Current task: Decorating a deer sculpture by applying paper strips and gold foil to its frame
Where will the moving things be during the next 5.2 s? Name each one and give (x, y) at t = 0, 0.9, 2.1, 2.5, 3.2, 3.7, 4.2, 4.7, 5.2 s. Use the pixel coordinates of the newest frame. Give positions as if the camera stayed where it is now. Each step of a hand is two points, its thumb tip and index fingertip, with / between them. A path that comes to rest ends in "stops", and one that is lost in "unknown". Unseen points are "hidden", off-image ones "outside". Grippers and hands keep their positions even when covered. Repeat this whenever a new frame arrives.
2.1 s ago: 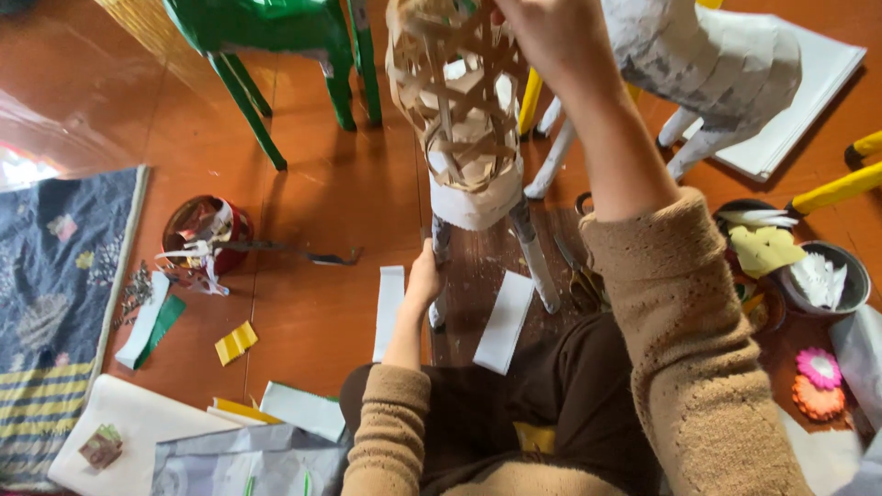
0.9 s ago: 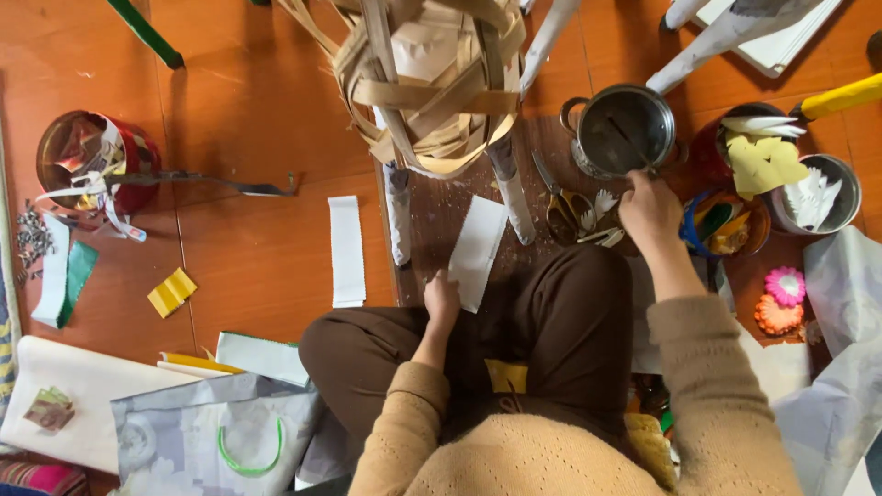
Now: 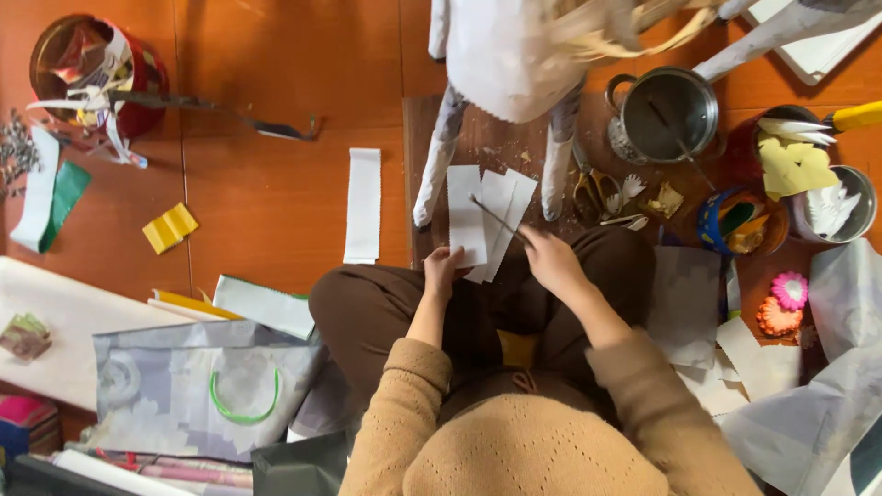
deer sculpture with bare woven bamboo head: (513, 48) (513, 48) (513, 48) (513, 48) (513, 48) (513, 48) outside outside outside
white paper strip: (466, 215) (472, 219) (472, 222) (480, 215) (526, 244) (546, 85) outside outside (590, 173)
thin glue brush: (499, 220) (505, 295) (499, 216) (643, 225) (687, 149) stops
left hand: (462, 246)/(457, 249) (465, 259)/(462, 255) (476, 256)/(465, 258) (487, 258)/(482, 238) (496, 267)/(512, 229) (488, 65)/(521, 56) outside outside (462, 110)/(460, 63)
right hand: (529, 248)/(519, 232) (535, 325)/(527, 315) (499, 226)/(509, 235) (656, 246)/(659, 221) (567, 177)/(517, 193) (644, 17)/outside outside outside (782, 101)/(606, 93)

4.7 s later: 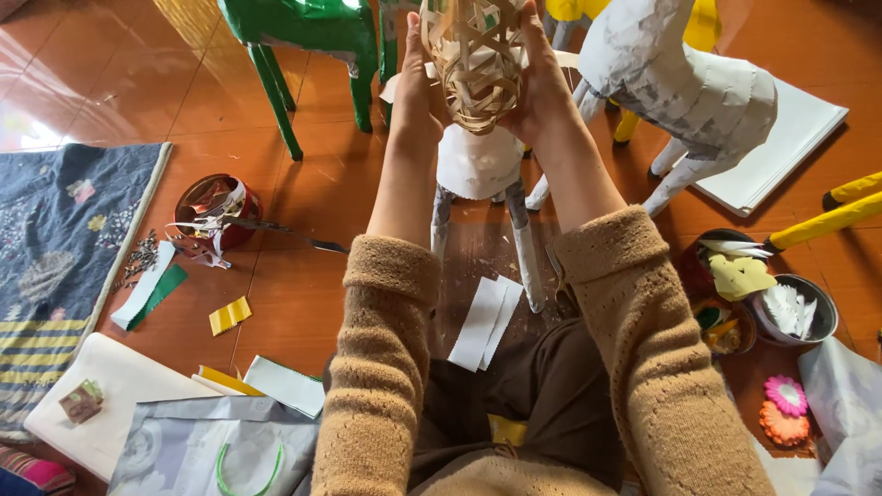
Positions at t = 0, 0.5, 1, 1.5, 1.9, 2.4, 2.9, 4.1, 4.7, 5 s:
deer sculpture with bare woven bamboo head: (478, 117) (450, 106) (416, 156) (410, 92) (423, 162) (420, 188) (422, 210) (441, 239) stops
white paper strip: (469, 76) (461, 183) (426, 256) (425, 159) (444, 253) (447, 280) (446, 313) (454, 344) (435, 335) (439, 337)
left hand: (409, 15)/(441, 12) (410, 167)/(418, 156) (363, 250)/(395, 238) (355, 154)/(390, 144) (397, 266)/(417, 253) (377, 282)/(408, 279) (404, 311)/(408, 303) (422, 370)/(428, 332) (416, 366)/(406, 316) (421, 372)/(412, 321)
right hand: (531, 6)/(478, 14) (515, 141)/(466, 151) (471, 269)/(444, 244) (468, 171)/(445, 165) (465, 284)/(450, 238) (496, 279)/(487, 272) (476, 328)/(478, 292) (493, 366)/(481, 325) (503, 369)/(475, 327) (477, 363)/(465, 308)

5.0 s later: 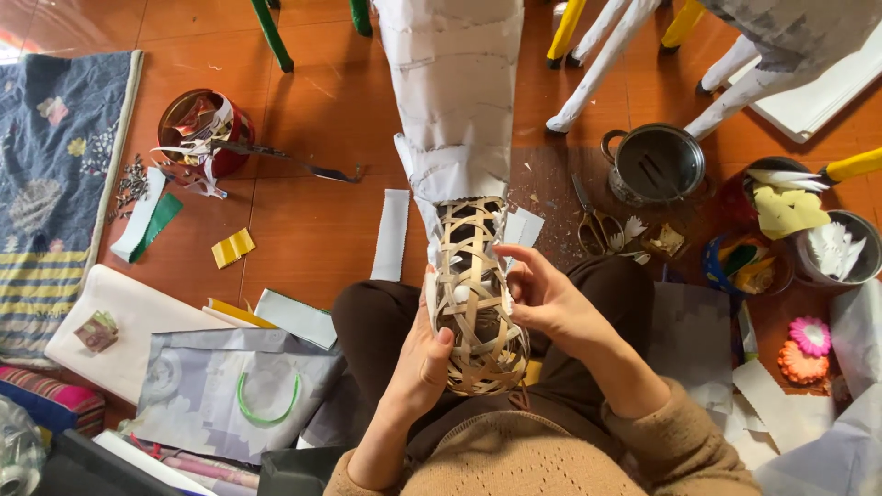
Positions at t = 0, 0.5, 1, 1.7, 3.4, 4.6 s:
deer sculpture with bare woven bamboo head: (462, 176) (446, 172) (460, 154) (455, 129) (512, 84) (522, 93)
white paper strip: (466, 287) (463, 278) (499, 257) (480, 243) hidden hidden
left hand: (450, 330)/(435, 267) (450, 329)/(433, 254) (485, 298)/(438, 234) (445, 257)/(409, 215) (454, 211)/(439, 178) (427, 280)/(425, 273)
right hand: (507, 313)/(494, 252) (508, 287)/(490, 248) (543, 257)/(525, 221) (531, 234)/(509, 209) (644, 27)/(638, 63) (672, 387)/(693, 379)

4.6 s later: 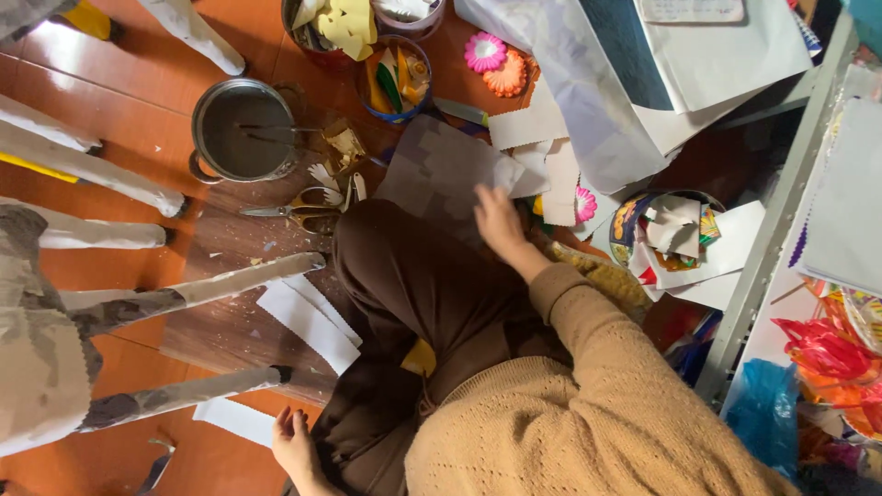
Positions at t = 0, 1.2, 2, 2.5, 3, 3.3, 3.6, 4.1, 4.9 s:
smartphone with lit screen: hidden (437, 149) (425, 156) (427, 135) (236, 425) outside outside outside outside
gray patterned paper sheet: (441, 172) (447, 208) (434, 207) (428, 200) stops
left hand: (296, 413)/(290, 407) (299, 414)/(295, 407) (298, 413)/(293, 406) (299, 411)/(295, 404) (312, 419)/(306, 406) outside outside outside outside
right hand: (477, 207)/(476, 185) (459, 136)/(461, 135) (445, 142)/(447, 142) (454, 126)/(451, 132) (289, 352)/(269, 352) outside outside outside (337, 427)/(335, 430)

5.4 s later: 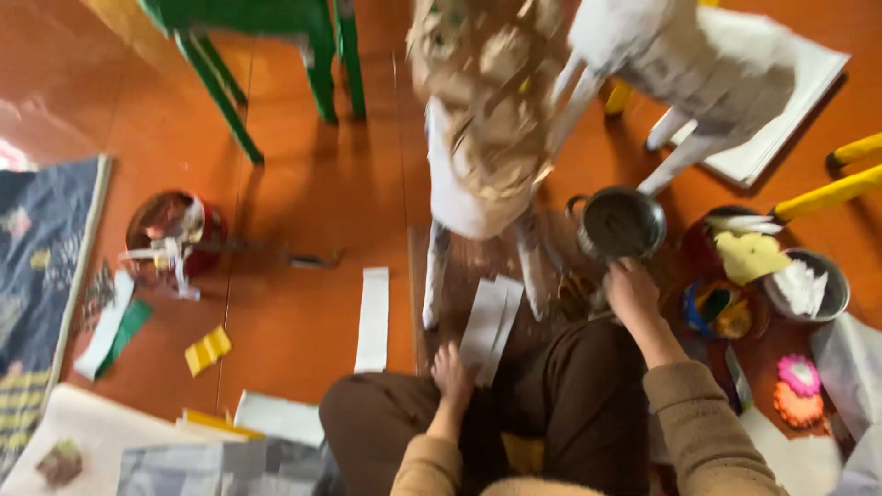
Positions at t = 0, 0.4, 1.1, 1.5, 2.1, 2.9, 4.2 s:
gray paper bag with green handle: (220, 471) (220, 471) (220, 471) (220, 471) (220, 471) (220, 471) outside
left hand: (479, 363)/(450, 339) (454, 343)/(452, 349) (431, 335)/(429, 327) (267, 416)/(278, 421) outside outside/(316, 466) outside/(303, 488)
right hand: (608, 282)/(605, 271) (620, 260)/(620, 242) (687, 365)/(686, 359) (572, 303)/(574, 307) (587, 289)/(590, 284) (590, 282)/(592, 282) (590, 279)/(593, 284)

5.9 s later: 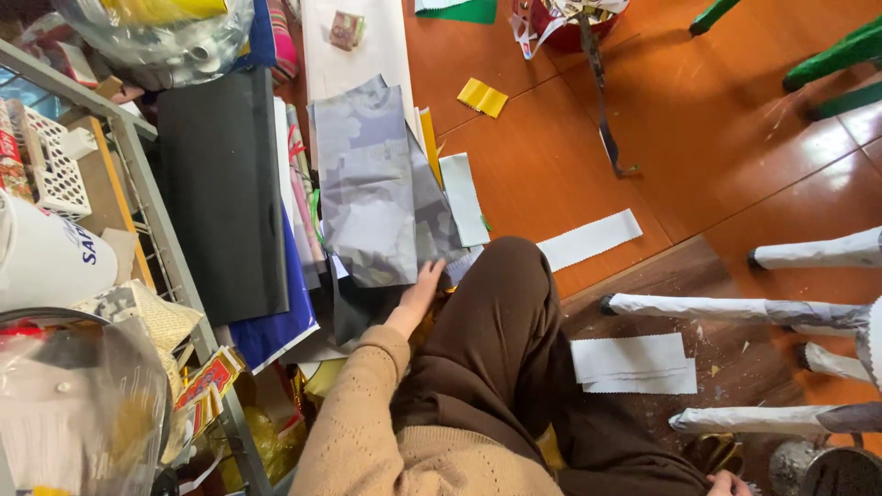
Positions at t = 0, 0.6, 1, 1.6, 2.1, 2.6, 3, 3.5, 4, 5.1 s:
gold foil sheet: hidden hidden (459, 248) (732, 334) (640, 346) outside outside hidden hidden outside
left hand: (445, 273)/(445, 262) (454, 288)/(457, 289) (442, 239)/(435, 237) (596, 266)/(597, 243) (513, 252)/(509, 252) unknown

